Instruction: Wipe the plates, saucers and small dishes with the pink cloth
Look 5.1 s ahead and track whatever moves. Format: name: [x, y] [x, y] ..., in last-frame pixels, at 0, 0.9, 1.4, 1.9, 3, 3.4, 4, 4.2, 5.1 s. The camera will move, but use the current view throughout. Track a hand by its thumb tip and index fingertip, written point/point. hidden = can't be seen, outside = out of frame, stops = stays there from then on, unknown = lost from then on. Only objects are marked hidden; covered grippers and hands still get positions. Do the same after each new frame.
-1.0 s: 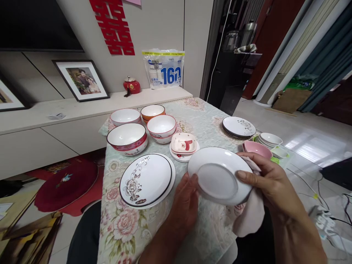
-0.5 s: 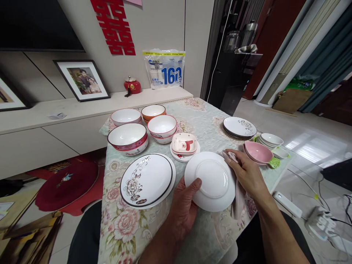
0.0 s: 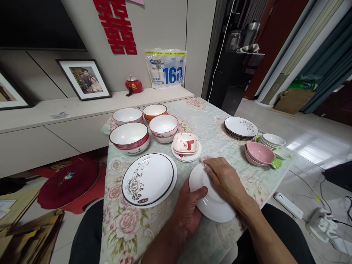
pink cloth: [206, 163] [195, 172] [190, 190] [191, 195] [244, 219] [228, 207] [196, 170] [234, 207] [204, 168]
left hand: [210, 188]/[204, 171] [211, 192]/[204, 172] [187, 170]/[203, 173] [184, 170]/[205, 173] [194, 172]/[207, 169] [197, 177]/[205, 171] [197, 177]/[203, 171] [197, 176]/[202, 171] [203, 179]/[205, 172]
right hand: [207, 169]/[201, 164] [199, 177]/[193, 173] [195, 198]/[190, 203] [198, 205]/[193, 214] [216, 187]/[212, 187] [211, 168]/[206, 166] [203, 172]/[194, 169] [212, 167]/[205, 163] [211, 171]/[202, 165]

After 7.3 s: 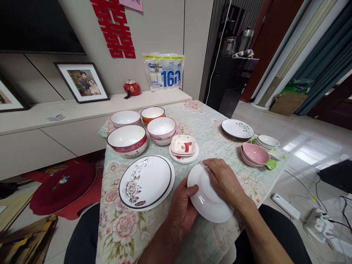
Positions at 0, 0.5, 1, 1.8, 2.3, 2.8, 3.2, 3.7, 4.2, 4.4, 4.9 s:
pink cloth: [234, 209] [191, 175] [204, 173] [195, 173] [235, 206] [236, 206] [198, 172] [236, 204] [236, 207] [236, 202] [237, 202]
left hand: [200, 187]/[198, 175] [200, 184]/[196, 174] [194, 179]/[193, 170] [199, 181]/[199, 172] [198, 188]/[196, 177] [202, 186]/[200, 174] [197, 180]/[195, 174] [197, 184]/[196, 171] [194, 179]/[194, 174] [195, 182]/[194, 173] [195, 179]/[198, 172]
right hand: [209, 169]/[202, 164] [198, 178]/[189, 173] [206, 173]/[199, 167] [200, 175]/[192, 169] [212, 166]/[208, 165] [213, 165]/[209, 165] [204, 173]/[196, 169] [215, 165]/[211, 164] [211, 165]/[207, 167] [216, 164]/[213, 167] [215, 165]/[210, 167]

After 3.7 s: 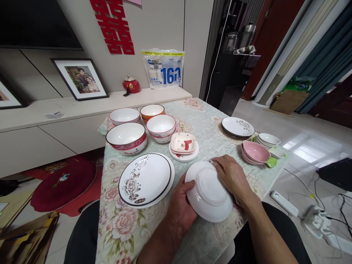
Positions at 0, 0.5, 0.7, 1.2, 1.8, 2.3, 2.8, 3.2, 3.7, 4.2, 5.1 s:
pink cloth: [235, 202] [235, 204] [236, 200] [236, 200] [235, 201] [210, 174] [213, 177] [234, 194] [236, 197] [214, 175] [208, 175]
left hand: [196, 182]/[195, 168] [194, 177]/[193, 171] [195, 179]/[193, 170] [195, 176]/[198, 170] [196, 178]/[196, 172] [195, 178]/[194, 168] [198, 180]/[197, 170] [199, 182]/[196, 171] [199, 183]/[195, 170] [197, 182]/[195, 170] [191, 175]/[199, 171]
right hand: [215, 163]/[211, 161] [211, 163]/[206, 165] [216, 162]/[213, 165] [215, 163]/[210, 165] [213, 163]/[208, 163] [210, 165]/[203, 163] [209, 166]/[203, 163] [219, 164]/[214, 163] [216, 166]/[210, 164] [211, 170]/[206, 166] [206, 170]/[201, 166]

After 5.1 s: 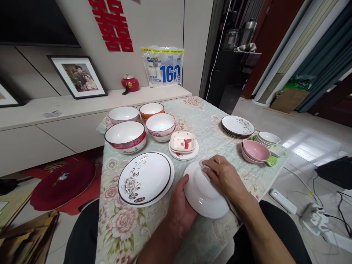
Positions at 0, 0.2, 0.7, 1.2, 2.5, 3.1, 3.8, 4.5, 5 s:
white floral plate with dark rim: [207, 189] [207, 189] [206, 190] [206, 184] [218, 178] [221, 171] [206, 190] stops
pink cloth: [208, 174] [240, 207] [235, 210] [237, 198] [254, 197] [247, 199] [189, 200] [217, 198] [224, 203]
left hand: [191, 174]/[199, 170] [190, 174]/[199, 171] [200, 178]/[196, 168] [201, 179]/[197, 167] [204, 177]/[205, 168] [201, 177]/[202, 168] [186, 169]/[196, 179] [187, 171]/[198, 168] [187, 171]/[201, 167]
right hand: [206, 168]/[201, 165] [219, 167]/[218, 174] [210, 165]/[203, 161] [219, 157]/[214, 157] [236, 162]/[240, 164] [233, 169]/[234, 167] [199, 210]/[188, 205] [205, 171]/[199, 169] [213, 174]/[209, 172]

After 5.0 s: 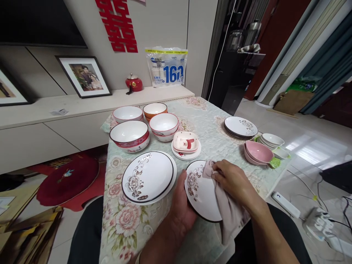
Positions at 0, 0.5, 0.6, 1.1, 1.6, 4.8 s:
pink cloth: [227, 204] [231, 218] [220, 214] [221, 223] [244, 224] [215, 168]
left hand: [190, 170]/[203, 167] [188, 169]/[203, 170] [190, 169]/[202, 169] [193, 171]/[205, 171] [199, 178]/[204, 174] [205, 180]/[210, 175]
right hand: [216, 174]/[211, 173] [203, 198]/[195, 199] [201, 186]/[192, 184] [217, 185]/[217, 188] [222, 198]/[213, 203] unknown

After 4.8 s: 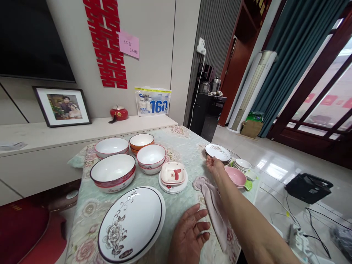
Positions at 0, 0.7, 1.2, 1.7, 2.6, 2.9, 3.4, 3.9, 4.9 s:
white floral plate with dark rim: [130, 223] [133, 223] [136, 221] [141, 229] [201, 223] [198, 223] [198, 225] [198, 226] [198, 221]
pink cloth: [213, 205] [213, 205] [213, 205] [213, 205] [213, 205] [211, 195] [217, 195] [188, 205] [208, 239]
left hand: [194, 214]/[198, 207] [212, 246]/[216, 232] [217, 260]/[221, 240] [213, 260]/[221, 244] [184, 209]/[192, 203] [189, 217]/[188, 208] [191, 216]/[188, 206] [192, 227]/[189, 204] [192, 233]/[191, 206]

